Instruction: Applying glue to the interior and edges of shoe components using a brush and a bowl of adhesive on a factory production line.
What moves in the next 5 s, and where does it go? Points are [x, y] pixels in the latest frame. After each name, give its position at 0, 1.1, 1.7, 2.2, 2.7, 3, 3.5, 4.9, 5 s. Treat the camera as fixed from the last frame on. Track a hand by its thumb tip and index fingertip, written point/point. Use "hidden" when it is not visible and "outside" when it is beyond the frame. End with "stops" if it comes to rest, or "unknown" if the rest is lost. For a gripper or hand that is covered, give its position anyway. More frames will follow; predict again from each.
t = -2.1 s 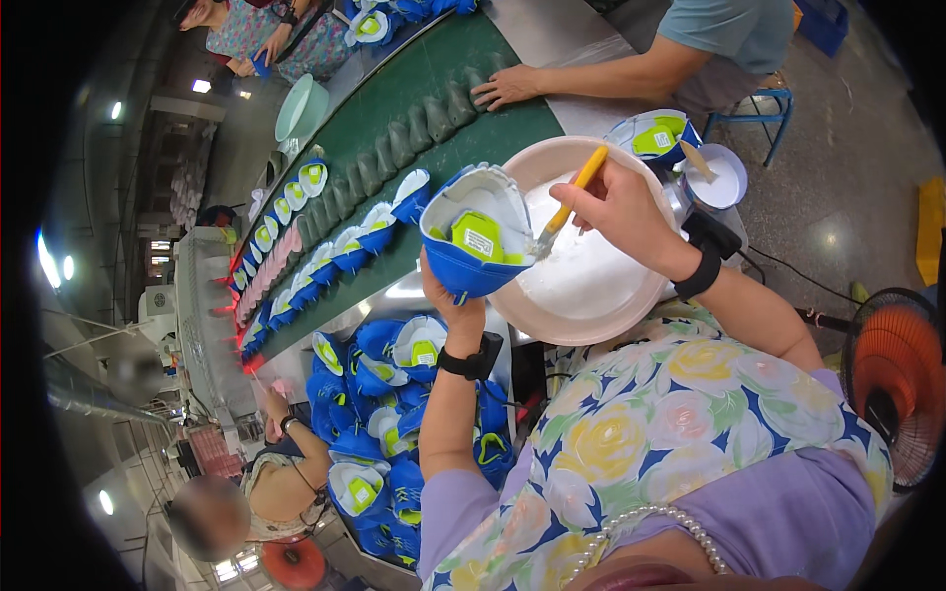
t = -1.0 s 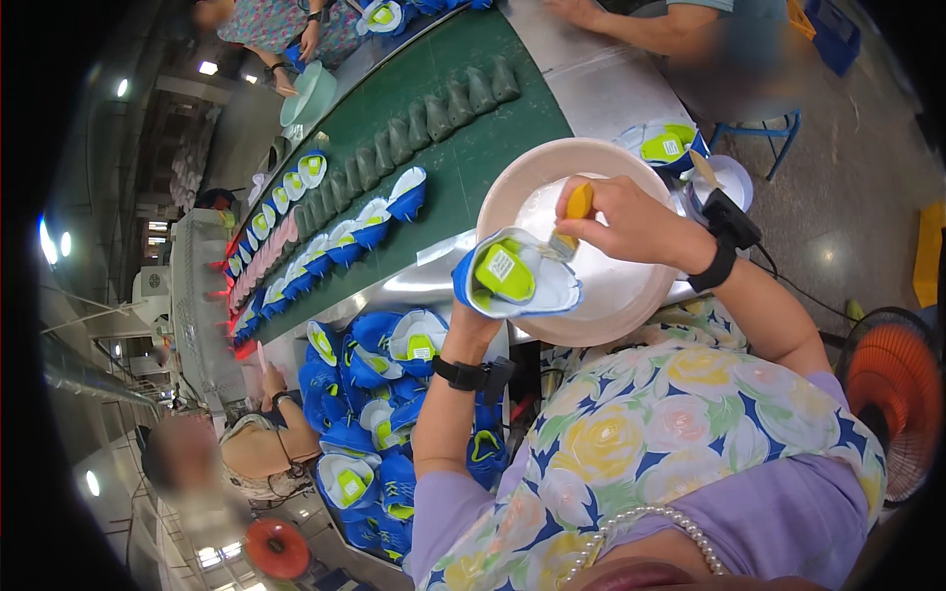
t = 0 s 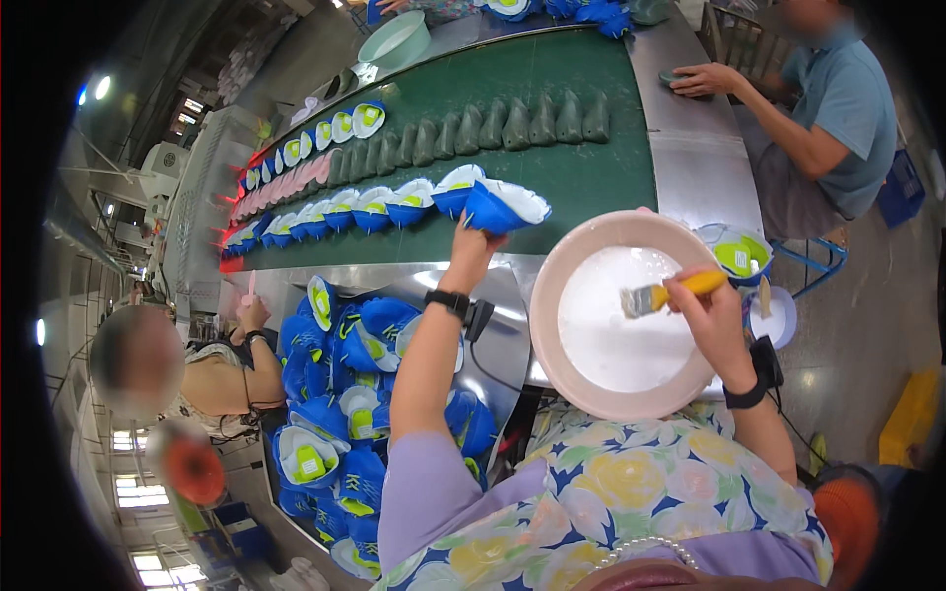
yellow-handled glue brush: [673, 291] [644, 345] [679, 302] [682, 268] [681, 291] [659, 319] [658, 298] [702, 266] [705, 277]
blue shoe upper with lime tongue: [503, 207] [498, 177] stops
blue shoe upper with lime tongue: [467, 421] [487, 363] [480, 329] [595, 310] [601, 299] [615, 339] [617, 321] [537, 208] [539, 188]
left hand: [491, 225]/[489, 199] [482, 344]/[500, 322] [457, 328]/[454, 293] [541, 309]/[540, 278] [534, 284]/[531, 254] [572, 306]/[595, 318] [574, 300]/[598, 309] [511, 229]/[516, 208] [516, 207]/[517, 192]
right hand: [674, 288]/[678, 282] [634, 356]/[635, 345] [674, 306]/[678, 297] [671, 274]/[683, 264] [680, 289]/[683, 280] [658, 332]/[663, 315] [654, 316]/[656, 300] [704, 260]/[708, 255] [708, 268]/[712, 262]

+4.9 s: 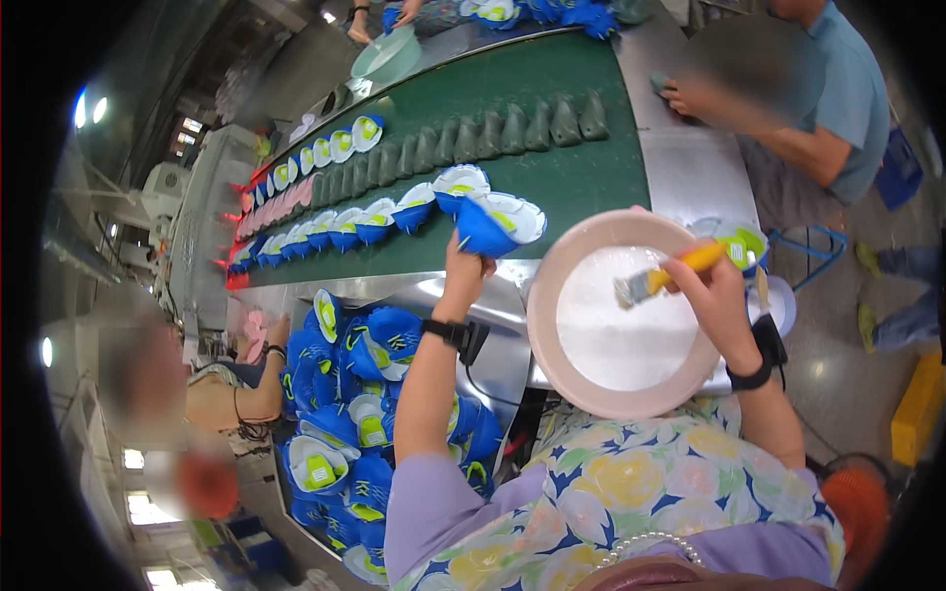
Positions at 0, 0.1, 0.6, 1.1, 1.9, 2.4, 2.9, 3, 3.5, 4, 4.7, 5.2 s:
yellow-handled glue brush: [668, 275] [674, 285] [664, 302] [615, 330] [661, 300] [671, 301] [686, 309] [685, 311] [687, 304] [733, 270] [684, 264] [692, 271]
blue shoe upper with lime tongue: [498, 225] [504, 202] [511, 185] stops
blue shoe upper with lime tongue: [386, 343] [386, 343] [399, 339] [423, 320] [464, 287] [500, 281] [546, 240] [551, 242] [546, 255] [542, 270] [590, 286] [584, 259]
left hand: [483, 244]/[486, 223] [489, 221]/[490, 205] [403, 325]/[401, 303] [423, 327]/[418, 317] [460, 316]/[461, 301] [495, 293]/[499, 275] [535, 271]/[542, 251] [539, 268]/[547, 247] [559, 259]/[570, 236] [527, 278]/[534, 246] [542, 283]/[542, 252] [531, 264]/[529, 233]
right hand: [670, 268]/[675, 262] [677, 275]/[682, 269] [661, 300]/[662, 300] [608, 355]/[615, 339] [651, 312]/[656, 302] [660, 312]/[665, 300] [671, 324]/[680, 310] [671, 325]/[680, 313] [675, 311]/[683, 300] [717, 282]/[714, 270] [681, 260]/[690, 253] [698, 263]/[697, 258]

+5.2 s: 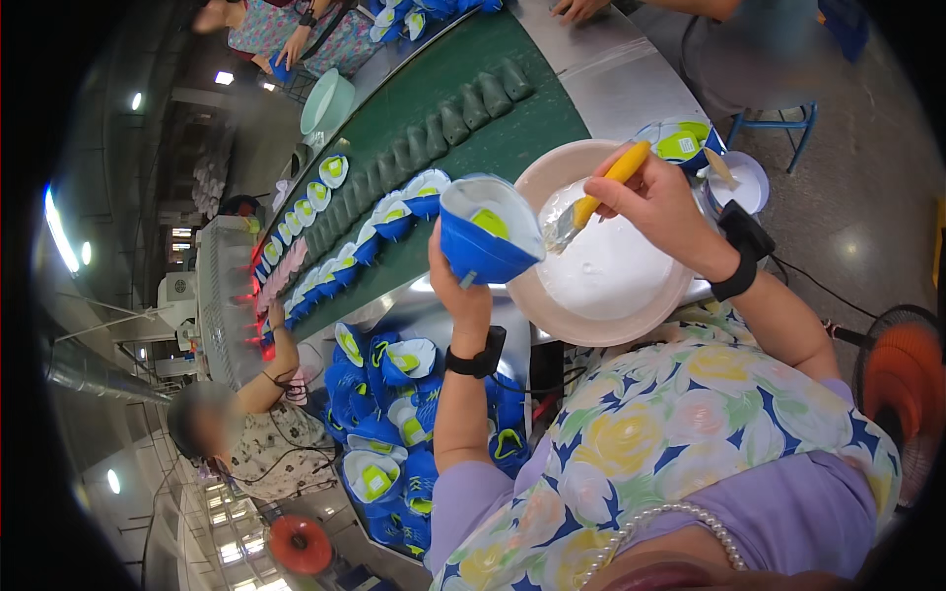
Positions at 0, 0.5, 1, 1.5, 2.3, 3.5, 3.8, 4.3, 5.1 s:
yellow-handled glue brush: [594, 198] [554, 227] [577, 198] [563, 193] [648, 208] [648, 225] [676, 236] [699, 234] [682, 222]
blue shoe upper with lime tongue: [489, 230] [546, 268] [538, 269] [533, 249] [451, 178] hidden hidden hidden hidden
left hand: [466, 254]/[452, 228] [519, 257]/[557, 256] [495, 247]/[515, 227] [493, 242]/[502, 215] [449, 199]/[437, 192] [544, 240]/[536, 213] [669, 199]/[675, 169] [749, 216]/[761, 192] [635, 202]/[640, 179]
right hand: [592, 188]/[598, 183] [559, 254]/[554, 238] [584, 223]/[583, 205] [572, 211]/[568, 192] [653, 200]/[656, 192] [636, 231]/[647, 223] [661, 238]/[677, 225] [681, 247]/[695, 230] [663, 229]/[670, 221]

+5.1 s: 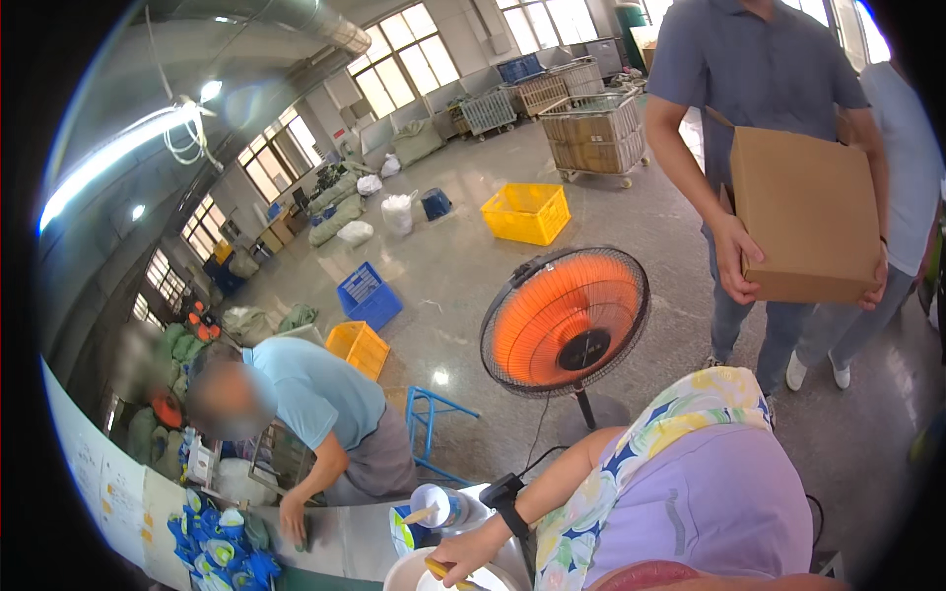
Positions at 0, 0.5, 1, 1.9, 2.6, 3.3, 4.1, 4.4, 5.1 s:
yellow-handled glue brush: [448, 573] outside outside outside outside outside [409, 580] [424, 575] [439, 589]
left hand: [451, 587]/[435, 578] outside outside outside outside outside outside outside outside
right hand: [447, 588]/[449, 579] outside outside outside outside outside [402, 576]/[403, 572] [419, 574]/[420, 569] outside/[436, 585]

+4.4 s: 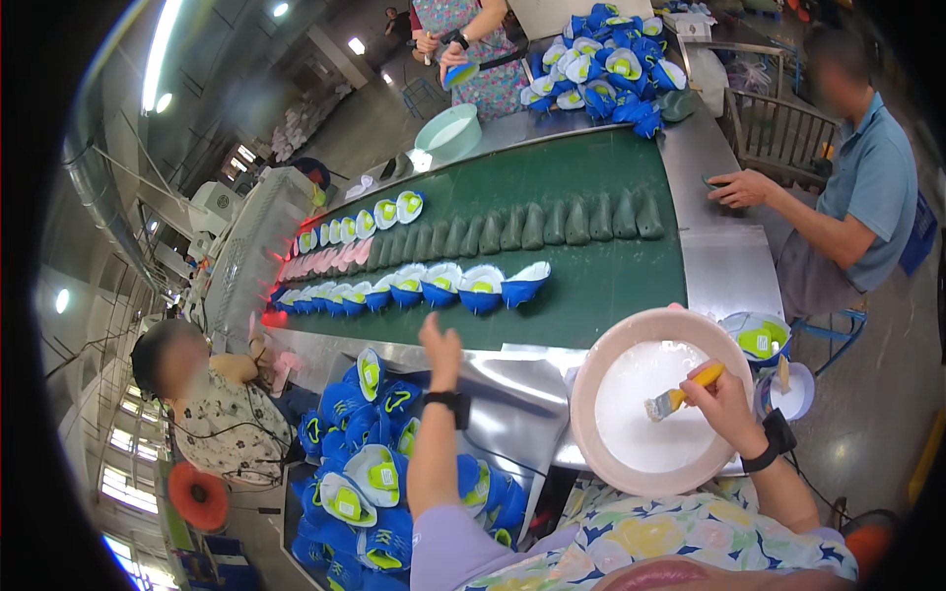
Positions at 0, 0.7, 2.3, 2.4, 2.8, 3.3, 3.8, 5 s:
yellow-handled glue brush: [684, 390] [665, 418] [652, 437] [657, 433] [684, 406] [693, 361] [723, 352] [682, 416]
blue shoe upper with lime tongue: hidden hidden [510, 418] [508, 422] [507, 424] [583, 405] [612, 388] [604, 431]
left hand: [449, 332]/[430, 313] [519, 431]/[504, 413] [488, 438]/[497, 429] [491, 444]/[498, 436] [502, 408]/[498, 396] [570, 377]/[578, 359] [587, 384]/[586, 352] [599, 389]/[626, 398]
right hand: [687, 386]/[692, 383] [664, 420]/[671, 412] [649, 443]/[653, 432] [653, 438]/[657, 428] [682, 408]/[687, 399] [691, 370]/[696, 355] [711, 367]/[729, 350] [682, 432]/[686, 413]

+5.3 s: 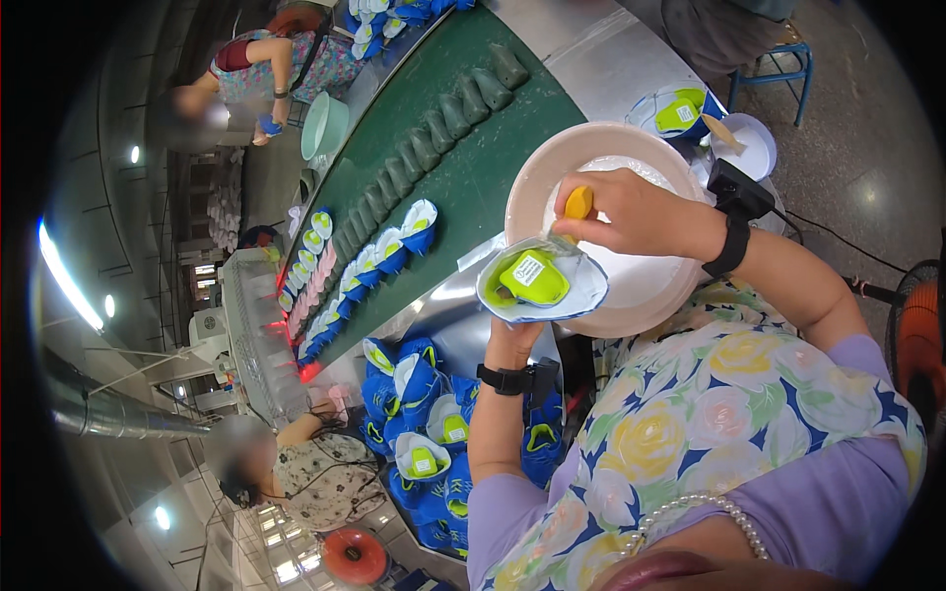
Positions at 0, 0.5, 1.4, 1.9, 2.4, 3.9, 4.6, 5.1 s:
yellow-handled glue brush: [571, 219] [575, 199] [525, 179] [537, 151] [546, 201] [614, 205] [627, 224] [590, 275]
blue shoe upper with lime tongue: hidden hidden hidden [490, 400] [490, 400] [490, 400] [457, 362] [467, 344]
left hand: [501, 271]/[531, 252] [492, 258]/[501, 232] [549, 247]/[543, 207] [696, 306]/[695, 238] [700, 299]/[692, 241] [495, 390]/[488, 366] [459, 334]/[455, 331] [478, 359]/[487, 341]
right hand: [566, 233]/[567, 215] [566, 218]/[574, 199] [571, 102]/[544, 133] [601, 103]/[570, 124] [568, 175]/[560, 154] [614, 195]/[616, 191] [625, 216]/[627, 206] [595, 282]/[592, 269]

